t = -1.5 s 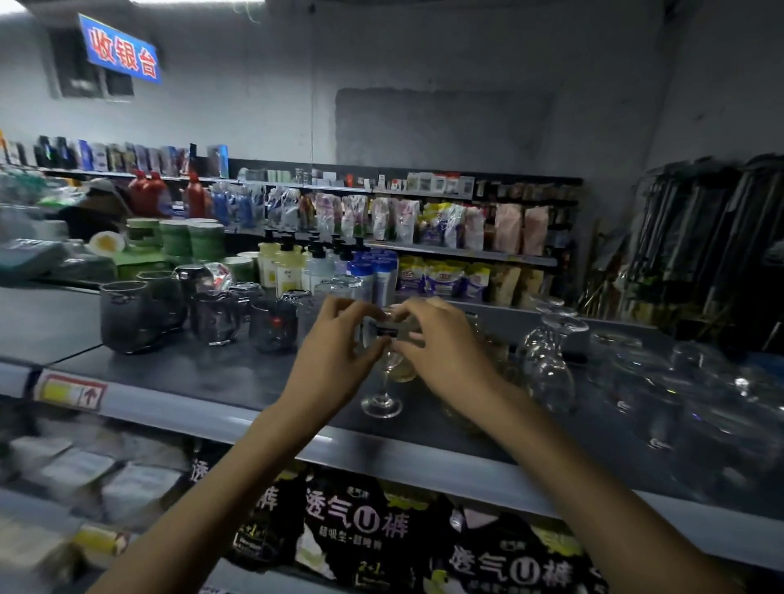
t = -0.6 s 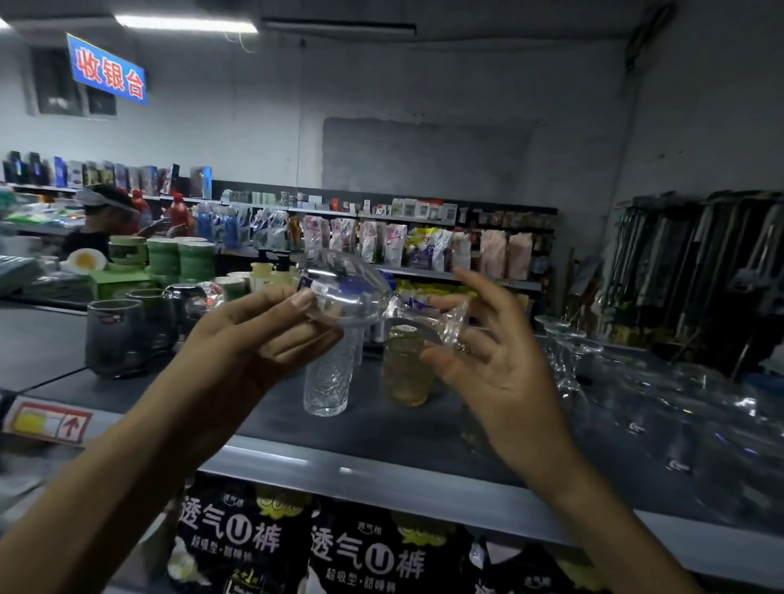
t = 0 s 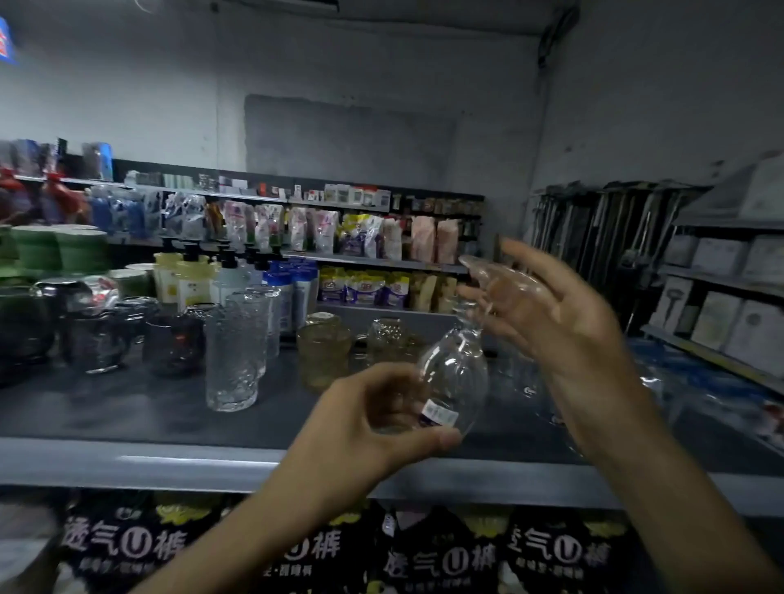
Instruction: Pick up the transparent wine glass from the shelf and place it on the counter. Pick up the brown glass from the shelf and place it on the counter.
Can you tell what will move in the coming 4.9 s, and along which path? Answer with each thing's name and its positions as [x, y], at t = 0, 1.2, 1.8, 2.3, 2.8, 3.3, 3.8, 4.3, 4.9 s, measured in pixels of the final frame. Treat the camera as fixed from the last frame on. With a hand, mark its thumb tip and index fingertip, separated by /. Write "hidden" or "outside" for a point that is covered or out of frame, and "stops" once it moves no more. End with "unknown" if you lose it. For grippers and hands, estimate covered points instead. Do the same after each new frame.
clear wine glass: [463, 355] [486, 386] [483, 378] [479, 376] [478, 376] [478, 376] [480, 375] [484, 382] [484, 382]
amber glass mug with handle: [398, 355] [398, 355] [398, 355] [398, 355] [398, 355] [398, 355] [398, 355] [398, 355] [393, 390]
left hand: [457, 444]/[438, 390] [504, 414]/[462, 391] [502, 409]/[459, 381] [501, 411]/[461, 390] [494, 409]/[459, 387] [493, 408]/[459, 387] [495, 408]/[463, 378] [480, 430]/[473, 398] [410, 397]/[407, 370]
right hand: [493, 294]/[499, 243] [493, 395]/[492, 376] [478, 394]/[490, 387] [477, 396]/[489, 390] [478, 394]/[485, 384] [478, 397]/[484, 382] [482, 398]/[487, 384] [532, 390]/[535, 376] [431, 406]/[413, 354]

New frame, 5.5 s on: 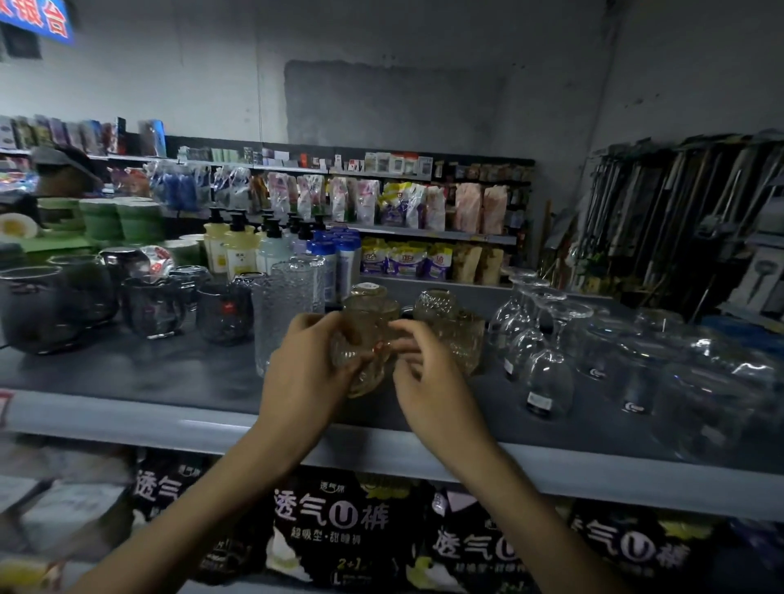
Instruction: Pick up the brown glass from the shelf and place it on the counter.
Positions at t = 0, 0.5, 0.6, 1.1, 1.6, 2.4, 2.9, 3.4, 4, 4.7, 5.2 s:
amber glass mug with handle: [361, 358] [348, 360] stops
amber glass mug with handle: [453, 340] [459, 333] [457, 333] [441, 326] [422, 334] [461, 371] [456, 355] [457, 349] [451, 338] [444, 332] [446, 332]
left hand: [370, 355]/[358, 334] [361, 357]/[345, 336] [361, 356]/[344, 330] [358, 366]/[347, 322] [441, 402]/[405, 286] [502, 391]/[443, 329] [467, 358]/[435, 330] [472, 347]/[433, 330] [448, 334]/[427, 329] [449, 342]/[428, 340] [453, 341]/[433, 303]
right hand: [400, 357]/[385, 321] [441, 360]/[456, 317] [436, 359]/[455, 320] [431, 358]/[466, 329] [453, 355]/[457, 308] [457, 418]/[495, 363] [457, 379]/[483, 341] [455, 373]/[487, 325] [449, 350]/[472, 325] [462, 364]/[463, 326] [447, 347]/[447, 312]

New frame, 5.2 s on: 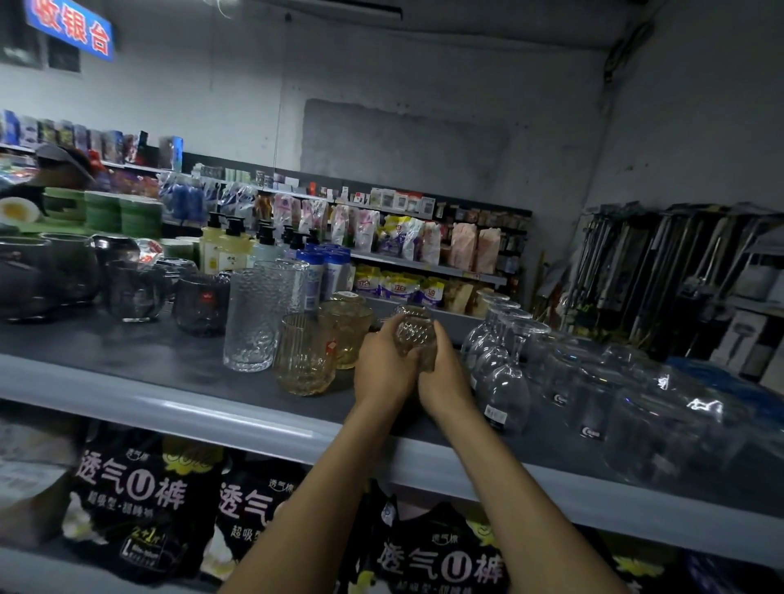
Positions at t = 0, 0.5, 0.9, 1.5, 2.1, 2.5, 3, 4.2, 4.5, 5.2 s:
amber glass mug with handle: [307, 354] [307, 354] [307, 354] [307, 354] [307, 354] [307, 354] [307, 354] [312, 351] [306, 352] [352, 347]
left hand: [419, 349]/[404, 311] [418, 346]/[399, 322] [414, 343]/[393, 327] [418, 337]/[399, 323] [416, 344]/[395, 336] [414, 343]/[391, 324] [413, 344]/[394, 330] [314, 350]/[315, 297] [299, 354]/[301, 333] [308, 380]/[299, 376]
right hand: [413, 355]/[417, 322] [419, 365]/[431, 322] [423, 376]/[434, 326] [426, 339]/[439, 320] [430, 346]/[435, 336] [427, 347]/[439, 323] [423, 335]/[436, 325] [326, 343]/[336, 298] [310, 354]/[321, 313] [347, 351]/[366, 326]

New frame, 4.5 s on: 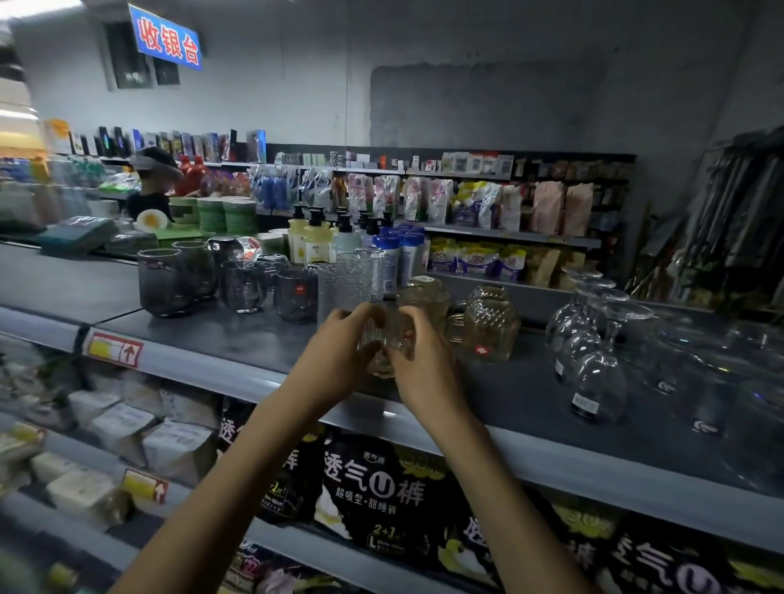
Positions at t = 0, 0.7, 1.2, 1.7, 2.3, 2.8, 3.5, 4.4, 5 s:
amber glass mug with handle: [387, 340] [430, 343] [473, 373] [492, 360] [491, 356] [489, 356] [486, 352] stops
left hand: [381, 345]/[382, 326] [392, 379]/[383, 374] [425, 381]/[414, 317] [444, 349]/[439, 343] [447, 342]/[440, 346] [445, 348]/[438, 345] stops
right hand: [392, 345]/[399, 306] [426, 356]/[442, 326] [439, 406]/[518, 355] [463, 368]/[520, 320] [470, 359]/[510, 327] [479, 358]/[510, 321] [478, 357]/[510, 320] [482, 364]/[510, 322] [484, 365]/[512, 323]

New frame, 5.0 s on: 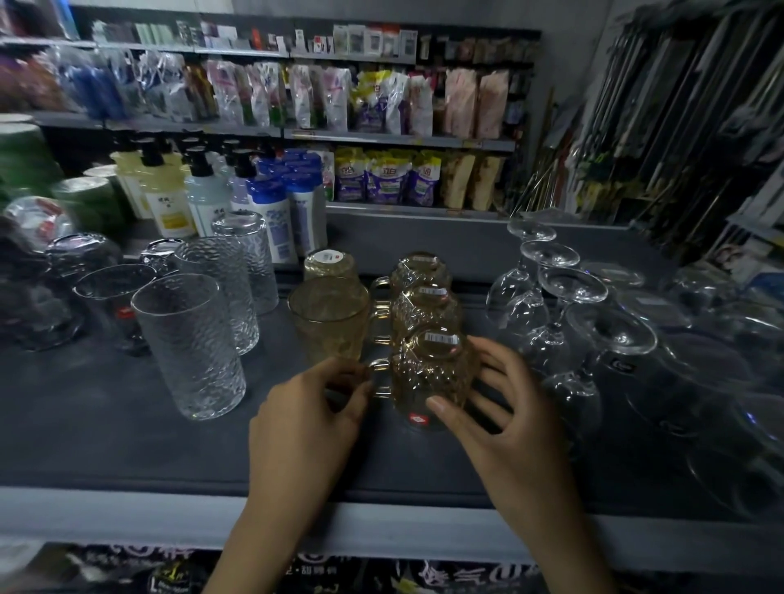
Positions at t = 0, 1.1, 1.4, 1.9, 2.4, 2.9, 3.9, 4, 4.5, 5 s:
amber glass tumbler: [331, 320] [330, 323] [326, 322] [274, 327] [300, 422] [315, 368] [318, 335] [320, 330] [327, 323] [328, 325]
left hand: [372, 380]/[364, 369] [328, 349]/[332, 313] [318, 354]/[329, 331] [198, 384]/[235, 373] [215, 466]/[205, 384] [344, 427]/[257, 325] [343, 363]/[289, 340] [344, 358]/[289, 333] [359, 343]/[289, 320] [349, 361]/[295, 328]
right hand: [430, 409]/[463, 345] [419, 407]/[432, 350] [419, 408]/[434, 345] [345, 439]/[394, 306] [289, 537]/[343, 366] [286, 417]/[309, 300] [333, 254]/[337, 244] [323, 255]/[330, 242] [318, 261]/[327, 246] [324, 276]/[332, 251]

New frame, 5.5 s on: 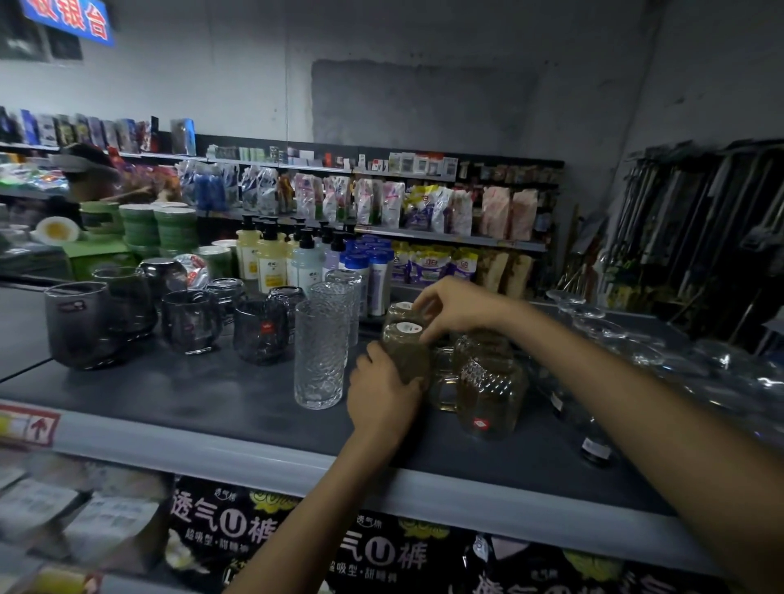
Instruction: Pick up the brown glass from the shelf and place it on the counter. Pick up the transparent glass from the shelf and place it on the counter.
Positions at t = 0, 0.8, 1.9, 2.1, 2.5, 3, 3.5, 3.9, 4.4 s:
amber glass tumbler: [407, 353] [403, 354] [403, 351] [403, 351] [403, 358] [392, 373] [392, 373] [392, 373] hidden
tall clear textured glass: [320, 354] [320, 354] [320, 354] [320, 354] [320, 354] [314, 355] [215, 351] [111, 346] [37, 352]
tall clear textured glass: [333, 318] [333, 318] [333, 318] [333, 318] [333, 318] [333, 320] [337, 324] [287, 327] [252, 313]
left hand: [421, 379]/[381, 356] [424, 377]/[375, 345] [423, 369]/[382, 344] [423, 367]/[381, 343] [410, 391]/[376, 360] [334, 351]/[310, 311] [227, 346]/[199, 325] [139, 329]/[114, 312] [97, 364]/[95, 288]
right hand: [420, 343]/[414, 310] [411, 359]/[412, 318] [401, 355]/[401, 319] [402, 354]/[402, 315] [393, 320]/[391, 288] [347, 314]/[324, 292] [305, 316]/[321, 313] [242, 306]/[262, 307] [198, 304]/[228, 306]

